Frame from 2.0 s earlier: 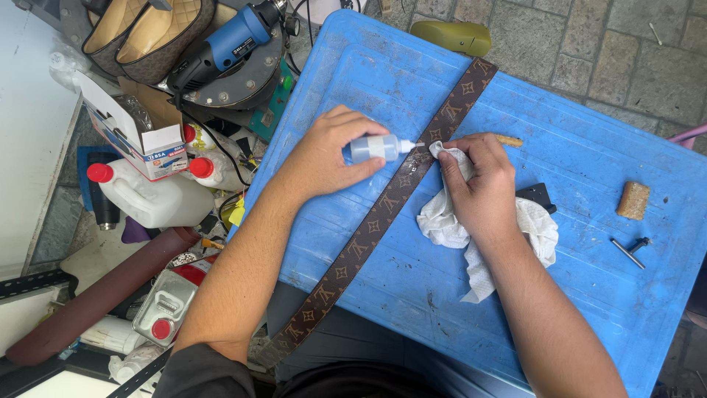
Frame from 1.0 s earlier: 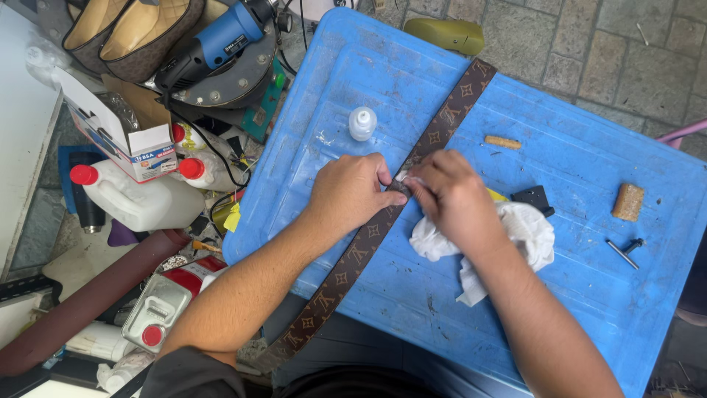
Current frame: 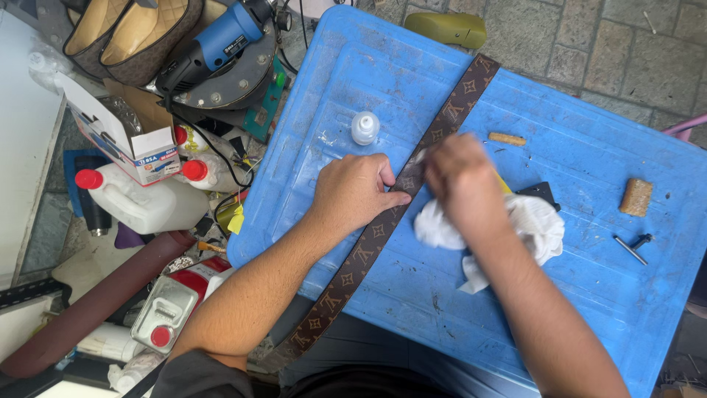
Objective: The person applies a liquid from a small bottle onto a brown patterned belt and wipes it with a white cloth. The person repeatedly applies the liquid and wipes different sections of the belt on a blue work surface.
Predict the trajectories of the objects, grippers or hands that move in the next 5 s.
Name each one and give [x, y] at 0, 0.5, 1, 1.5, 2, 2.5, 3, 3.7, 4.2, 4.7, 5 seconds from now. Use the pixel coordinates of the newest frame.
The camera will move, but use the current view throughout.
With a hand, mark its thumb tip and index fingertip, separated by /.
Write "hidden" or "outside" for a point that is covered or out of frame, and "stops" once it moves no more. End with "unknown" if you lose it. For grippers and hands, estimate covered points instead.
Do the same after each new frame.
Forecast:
small clear dropper bottle: [365, 128] [365, 128] [365, 128] [365, 128] [365, 128] [365, 128] [365, 128] [374, 169] [368, 184] [366, 185] [370, 190]
brown patterned belt: [379, 229] [377, 230] [378, 242] [407, 240] [404, 263] [411, 258] [390, 268] [386, 274] stops
white cloth: [482, 232] [479, 238] [480, 234] [507, 265] [493, 257] [492, 259] [480, 264] [486, 260] [482, 253] stops
left hand: [408, 203]/[385, 186] [407, 204]/[384, 189] [405, 210]/[393, 173] [409, 234]/[402, 193] [419, 235]/[416, 199] [410, 259]/[408, 228] [392, 281]/[386, 264] [378, 195]/[389, 160] [372, 204]/[378, 176] [371, 205]/[379, 180] [378, 208]/[387, 183]
right hand: [428, 171]/[431, 159] [424, 181]/[426, 174] [440, 157]/[446, 154] [501, 190]/[497, 187] [491, 180]/[490, 176] [490, 185]/[489, 180] [438, 201]/[445, 195] [435, 191]/[442, 183] [436, 183]/[433, 171] stops

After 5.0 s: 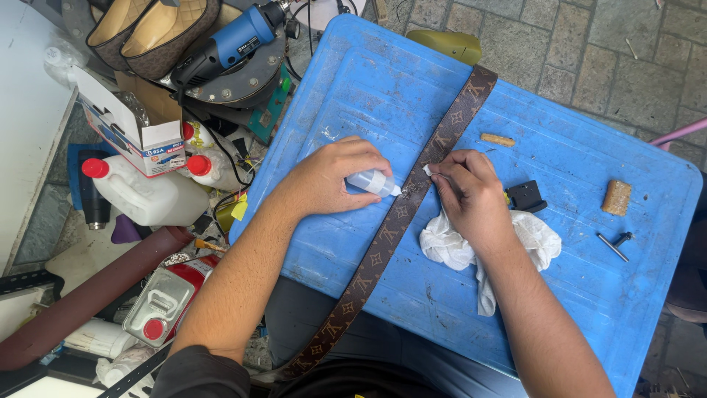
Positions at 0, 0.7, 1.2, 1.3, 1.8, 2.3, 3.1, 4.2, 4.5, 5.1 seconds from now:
small clear dropper bottle: [372, 182] [378, 184] [370, 181] [373, 180] [371, 157] [359, 138] stops
brown patterned belt: [390, 232] [390, 232] [390, 232] [390, 232] [390, 232] [390, 232] [390, 232] [392, 212] [394, 216] [397, 206]
white cloth: [477, 244] [477, 245] [477, 243] [478, 244] [476, 243] [472, 258] [516, 255] [471, 248] [471, 253] [470, 240]
left hand: [379, 200]/[388, 175] [385, 204]/[393, 178] [376, 201]/[385, 174] [378, 199]/[386, 170] [380, 174]/[374, 138] [397, 167]/[380, 143] [413, 346]/[422, 350] [401, 237]/[395, 210] [401, 235]/[390, 190] [407, 219]/[389, 194]
right hand: [432, 178]/[433, 168] [433, 178]/[436, 171] [433, 177]/[436, 171] [434, 178]/[436, 170] [431, 177]/[434, 169] [434, 181]/[431, 173] [431, 190]/[427, 178] [422, 180]/[426, 171] [411, 200]/[412, 187] [418, 175]/[425, 169]

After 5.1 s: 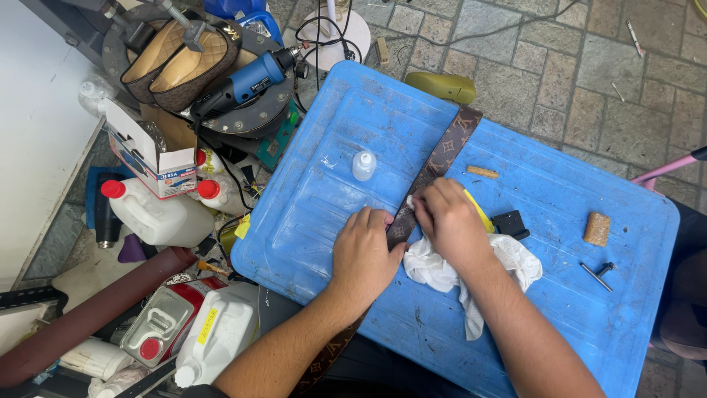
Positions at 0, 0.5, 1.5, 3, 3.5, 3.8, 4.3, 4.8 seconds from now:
brown patterned belt: [395, 234] [392, 235] [394, 234] [377, 249] [377, 249] [377, 249] [386, 247] [395, 238]
left hand: [404, 247]/[388, 222] [408, 248]/[393, 222] [408, 248]/[400, 213] outside/[450, 388] [111, 359]/[112, 327] outside [401, 233]/[385, 214] [406, 236]/[394, 213]
right hand: [416, 206]/[421, 201] [405, 220]/[406, 211] [414, 216]/[413, 204] [408, 205]/[406, 196] [401, 209]/[408, 203] [404, 212]/[411, 206] [415, 216]/[414, 206] [409, 224]/[405, 211]

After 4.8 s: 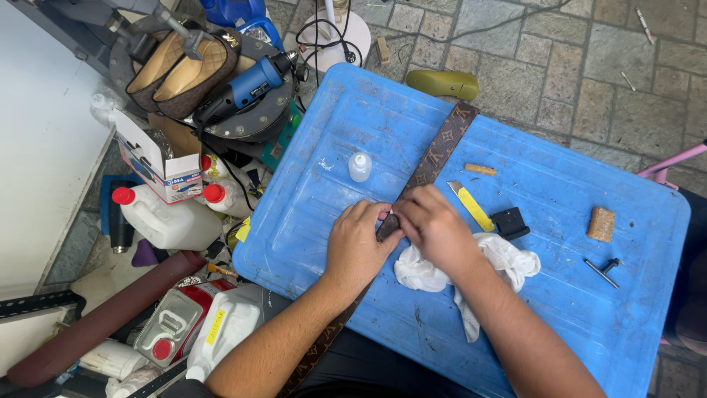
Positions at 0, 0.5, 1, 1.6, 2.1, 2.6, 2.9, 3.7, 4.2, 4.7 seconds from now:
small clear dropper bottle: [359, 167] [361, 166] [375, 191] [371, 195] [363, 197] [368, 200] [371, 205] [374, 205] [362, 174] [354, 164]
brown patterned belt: [386, 233] [359, 251] stops
left hand: [401, 231]/[388, 208] [371, 181]/[355, 149] [371, 205]/[378, 178] [371, 205]/[378, 184] [363, 209]/[370, 186] [365, 213]/[371, 191] [366, 218]/[376, 198] [372, 219]/[380, 194] [369, 188]/[351, 169] [357, 184]/[324, 151]
right hand: [403, 219]/[399, 206] [419, 188]/[424, 185] [425, 182]/[427, 180] [419, 187]/[422, 184] [418, 188]/[421, 186] [415, 190]/[420, 185] [414, 191]/[419, 186] stops

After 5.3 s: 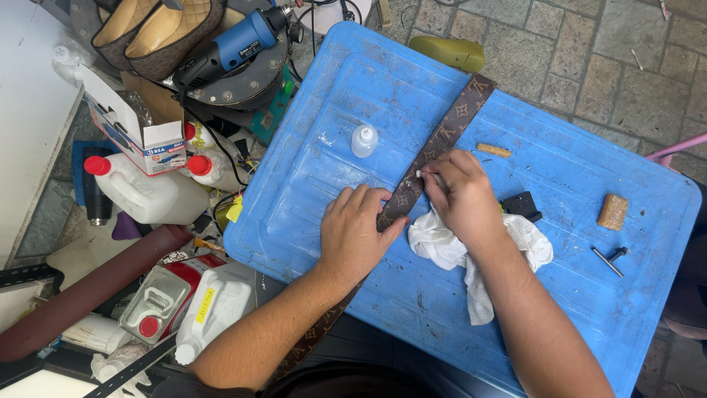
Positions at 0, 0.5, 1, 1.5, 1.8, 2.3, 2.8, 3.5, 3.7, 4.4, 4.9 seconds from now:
white cloth: [470, 251] [468, 255] [469, 262] [466, 255] [461, 260] [454, 263] [455, 269] [457, 263] [456, 267] [461, 264] [467, 254]
right hand: [424, 179]/[428, 171] [417, 203]/[402, 188] [421, 209]/[404, 188] [409, 189]/[417, 181] [408, 190]/[412, 185] [410, 192]/[425, 194] [402, 200]/[421, 204] [403, 186]/[423, 195] [414, 196]/[423, 189] [411, 205]/[411, 195] [419, 183]/[420, 177]

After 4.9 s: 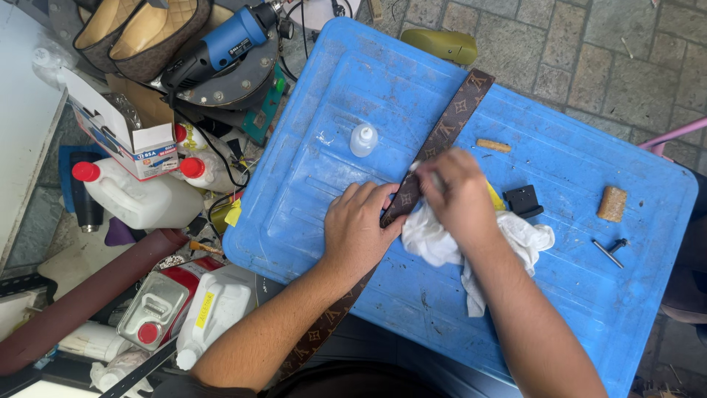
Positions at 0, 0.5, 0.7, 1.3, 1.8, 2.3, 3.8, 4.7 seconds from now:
brown patterned belt: [388, 220] [386, 220] [386, 221] [385, 219] [384, 221] [386, 222] [402, 209] [395, 206]
white cloth: [470, 245] [465, 247] [464, 250] [465, 261] [467, 265] [468, 242] [473, 238] [486, 249]
left hand: [404, 222]/[395, 189] [407, 223]/[398, 183] [407, 222]/[399, 184] [407, 220]/[400, 182] [409, 222]/[399, 181] [406, 223]/[394, 182] [423, 199]/[442, 186] [447, 246]/[498, 254]
right hand: [420, 176]/[420, 170] [413, 185]/[414, 177] [415, 182]/[417, 177] [416, 200]/[416, 193] [408, 211]/[407, 199] [455, 170]/[459, 165] [533, 245]/[555, 205] [517, 308]/[514, 292]

